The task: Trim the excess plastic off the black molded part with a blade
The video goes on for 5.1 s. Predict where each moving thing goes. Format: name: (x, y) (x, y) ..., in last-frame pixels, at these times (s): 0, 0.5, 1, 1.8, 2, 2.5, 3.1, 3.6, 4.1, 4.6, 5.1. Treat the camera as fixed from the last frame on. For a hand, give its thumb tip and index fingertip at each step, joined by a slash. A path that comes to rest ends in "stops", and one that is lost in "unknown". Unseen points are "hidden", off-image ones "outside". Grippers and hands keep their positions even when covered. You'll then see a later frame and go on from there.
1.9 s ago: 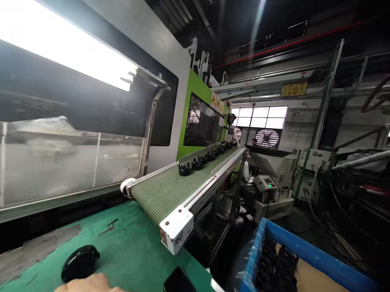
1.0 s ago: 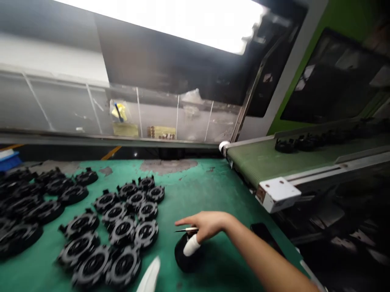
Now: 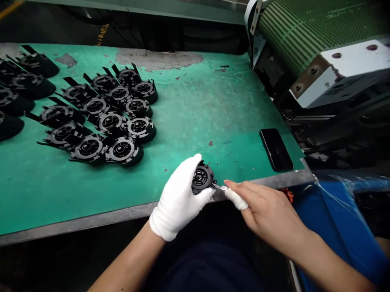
round black molded plastic part: (202, 178) (180, 176) (178, 174) (170, 170) (173, 170) (169, 173) (170, 184) (175, 182) (175, 181) (175, 181) (178, 182)
slim trimming knife: (222, 188) (226, 170) (199, 171) (194, 163) (194, 161) (192, 164) (193, 147) (195, 182) (196, 182) (196, 181) (201, 174)
left hand: (210, 185)/(201, 157) (175, 187)/(188, 158) (190, 184)/(169, 152) (186, 185)/(158, 147) (184, 177)/(167, 151) (183, 182)/(158, 154) (187, 215)/(156, 183) (192, 190)/(169, 161) (194, 189)/(175, 161) (194, 190)/(172, 160) (193, 199)/(183, 161)
right hand: (242, 199)/(225, 183) (242, 179)/(230, 170) (213, 175)/(198, 170) (208, 165)/(195, 162) (209, 157)/(197, 154) (181, 176)/(181, 163) (199, 163)/(186, 146) (217, 188)/(197, 177) (217, 190)/(198, 179) (218, 194)/(200, 178) (215, 185)/(203, 178)

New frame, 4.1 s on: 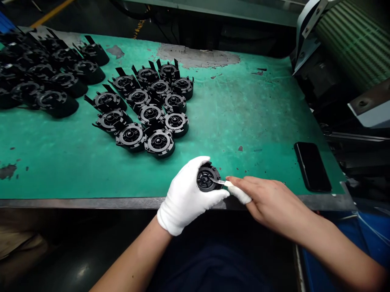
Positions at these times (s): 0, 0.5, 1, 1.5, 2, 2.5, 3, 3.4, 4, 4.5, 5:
slim trimming knife: (224, 182) (224, 182) (232, 177) (219, 183) (220, 182) (223, 185) (222, 189) (225, 183) (225, 170) (224, 170) (227, 178)
left hand: (225, 190)/(209, 159) (226, 191)/(207, 157) (225, 200)/(218, 160) (226, 194)/(206, 155) (226, 193)/(207, 157) (228, 193)/(207, 158) (230, 194)/(207, 158) (228, 195)/(207, 159) (228, 194)/(209, 159) stops
right hand: (247, 195)/(226, 180) (248, 200)/(229, 180) (249, 190)/(234, 181) (238, 189)/(222, 180) (242, 189)/(227, 178) (239, 198)/(230, 199) (240, 199)/(228, 201) (250, 196)/(237, 197) (245, 175)/(229, 171) (245, 172)/(231, 171) (248, 184)/(234, 182)

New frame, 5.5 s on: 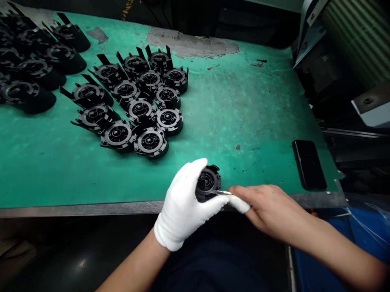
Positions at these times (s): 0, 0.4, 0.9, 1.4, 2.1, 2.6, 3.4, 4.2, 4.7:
slim trimming knife: (223, 192) (224, 192) (218, 160) (225, 185) (222, 195) (220, 196) (221, 185) (215, 198) (219, 186)
left hand: (224, 197)/(207, 162) (226, 198)/(207, 162) (214, 218)/(192, 184) (217, 201)/(201, 163) (221, 199)/(199, 166) (222, 199)/(200, 165) (213, 203)/(193, 161) (222, 203)/(203, 173) (220, 202)/(205, 175)
right hand: (246, 202)/(231, 199) (245, 204)/(227, 193) (230, 181)/(221, 174) (245, 199)/(227, 184) (243, 212)/(222, 199) (242, 212)/(222, 198) (241, 199)/(225, 186) (237, 216)/(221, 201) (236, 196)/(224, 183)

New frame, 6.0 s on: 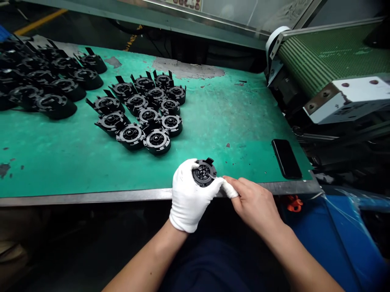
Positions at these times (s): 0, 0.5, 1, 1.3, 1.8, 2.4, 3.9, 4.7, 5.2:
slim trimming knife: (214, 178) (224, 176) (219, 172) (226, 175) (216, 186) (219, 183) (213, 167) stops
left hand: (219, 179)/(200, 165) (219, 185)/(205, 161) (212, 185)/(207, 156) (219, 185)/(205, 157) (219, 184)/(203, 158) (222, 186)/(206, 159) (209, 176)/(198, 150) (215, 173)/(198, 152) (213, 172)/(198, 152)
right hand: (234, 189)/(225, 178) (236, 184)/(226, 178) (238, 175)/(223, 170) (241, 183)/(226, 176) (237, 196)/(218, 186) (237, 195)/(220, 182) (228, 172)/(216, 165) stops

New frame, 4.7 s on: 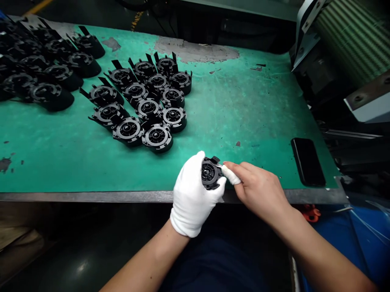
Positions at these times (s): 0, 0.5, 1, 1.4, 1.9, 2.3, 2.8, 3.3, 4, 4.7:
round black molded plastic part: (210, 173) (210, 173) (203, 176) (202, 174) (203, 173) (205, 174) (206, 174) (195, 175) (191, 176) (191, 181)
slim trimming knife: (221, 166) (217, 168) (228, 175) (219, 181) (222, 180) (217, 188) (216, 183) (222, 187) (178, 210) (258, 197)
left hand: (221, 178)/(202, 154) (219, 176)/(203, 154) (212, 185)/(200, 152) (215, 187)/(197, 149) (214, 190)/(205, 149) (215, 192)/(210, 150) (214, 193)/(212, 151) (209, 187)/(188, 150) (205, 183)/(181, 154) (193, 186)/(183, 156)
right hand: (236, 175)/(225, 165) (236, 177)/(223, 166) (242, 188)/(227, 178) (236, 194)/(218, 180) (245, 194)/(221, 180) (240, 198)/(217, 186) (242, 194)/(218, 184) (230, 204)/(215, 200) (179, 241)/(176, 245) (267, 179)/(252, 192)

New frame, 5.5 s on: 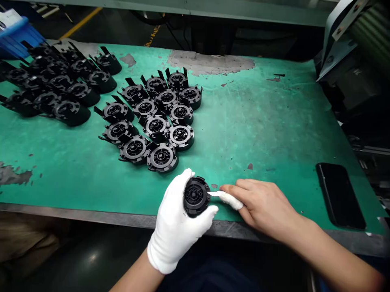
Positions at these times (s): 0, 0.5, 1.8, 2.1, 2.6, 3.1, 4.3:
round black molded plastic part: (196, 195) (197, 216) (211, 236) (211, 234) (209, 235) outside (188, 242)
slim trimming knife: (218, 194) (243, 210) (220, 238) (218, 234) (233, 254) (219, 248) (202, 236)
left hand: (209, 205)/(189, 173) (202, 202)/(189, 172) (218, 250)/(208, 219) (218, 257)/(209, 221) (213, 238)/(213, 220) outside/(189, 245) (198, 238)/(193, 232)
right hand: (237, 198)/(220, 189) (225, 229)/(219, 191) (227, 243)/(221, 261) (224, 237)/(224, 259) (216, 257)/(216, 238) (205, 273)/(193, 268) (208, 243)/(195, 248)

